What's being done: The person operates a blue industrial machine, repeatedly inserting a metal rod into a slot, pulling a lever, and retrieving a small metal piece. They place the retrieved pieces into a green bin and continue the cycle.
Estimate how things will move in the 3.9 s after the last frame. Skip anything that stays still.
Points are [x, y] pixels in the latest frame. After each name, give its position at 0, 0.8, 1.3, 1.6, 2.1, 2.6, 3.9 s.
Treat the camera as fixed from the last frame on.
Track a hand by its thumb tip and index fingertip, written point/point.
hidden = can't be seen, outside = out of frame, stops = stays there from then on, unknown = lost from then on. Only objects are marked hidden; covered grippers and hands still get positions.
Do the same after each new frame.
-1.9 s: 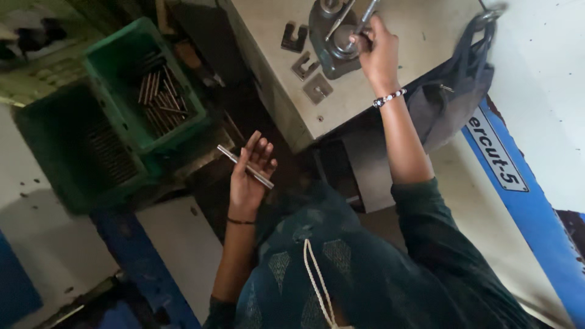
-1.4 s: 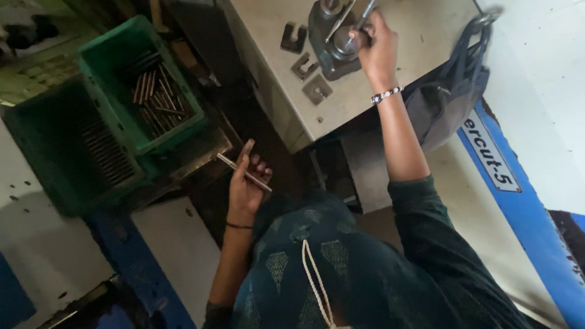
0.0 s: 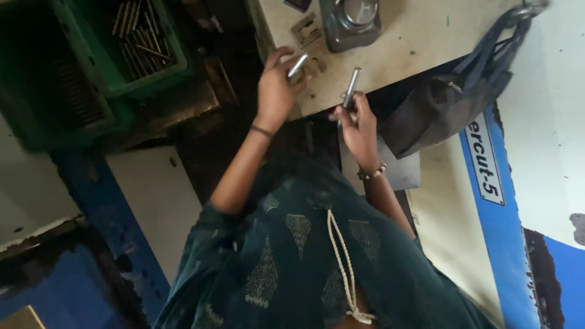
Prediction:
shiny steel rod: [296, 67] [309, 77] [318, 106] [329, 120] [329, 115] [344, 119] [341, 136]
shiny steel rod: [349, 94] [342, 105] [347, 131] [345, 131] [347, 134] [359, 145] [368, 151]
square silver slotted gauge: [313, 66] [313, 66] [313, 66] [313, 66] [317, 92] [336, 108] [332, 128]
left hand: [303, 81]/[300, 61] [309, 96]/[300, 64] [313, 111]/[300, 80] [309, 84]/[274, 53] [314, 98]/[307, 79] [325, 103]/[331, 87] [339, 95]/[340, 82]
right hand: [338, 108]/[343, 99] [343, 116]/[340, 119] [340, 117]/[327, 111] [329, 123]/[321, 115] [332, 125]/[330, 118] [346, 127]/[347, 118] [350, 143]/[338, 134]

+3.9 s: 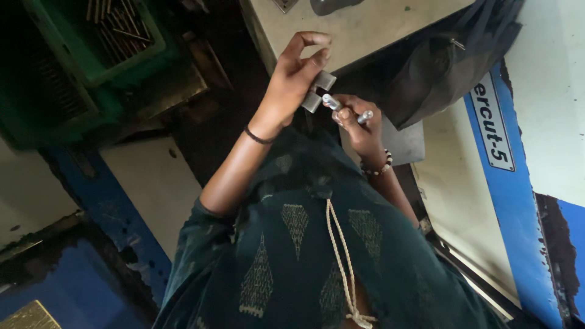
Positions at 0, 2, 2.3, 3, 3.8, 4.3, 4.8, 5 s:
shiny steel rod: [333, 103] [362, 95] [355, 79] [358, 97] [348, 119] [306, 137] [321, 168] [336, 191]
shiny steel rod: [363, 118] [371, 97] [371, 82] [388, 96] [365, 127] [316, 151] [327, 182] [340, 206]
square silver slotted gauge: [318, 91] [311, 37] stops
black slotted gauge: hidden hidden hidden [357, 98] [305, 8] outside stops
left hand: [326, 56]/[327, 42] outside unknown
right hand: [343, 110]/[330, 102] [363, 104]/[365, 100] [358, 90]/[361, 88] [365, 106]/[373, 100] [334, 125]/[353, 123] [299, 146]/[308, 147] [313, 175]/[319, 182] [327, 199]/[333, 204]

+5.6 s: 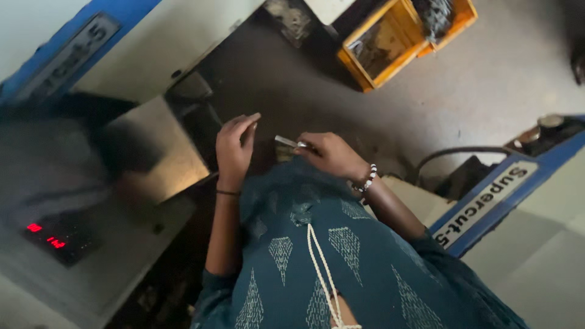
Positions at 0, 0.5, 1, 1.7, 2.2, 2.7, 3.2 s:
shiny steel rod: [288, 143] [348, 69] outside outside outside hidden hidden
shiny steel rod: [303, 146] [357, 88] outside outside outside outside [279, 148]
left hand: [254, 125]/[256, 115] [290, 45]/[294, 37] outside outside outside [306, 75]/[286, 70] [291, 185]/[291, 187]
right hand: [298, 152]/[300, 147] [349, 82]/[347, 76] outside outside outside outside [255, 154]/[258, 162]

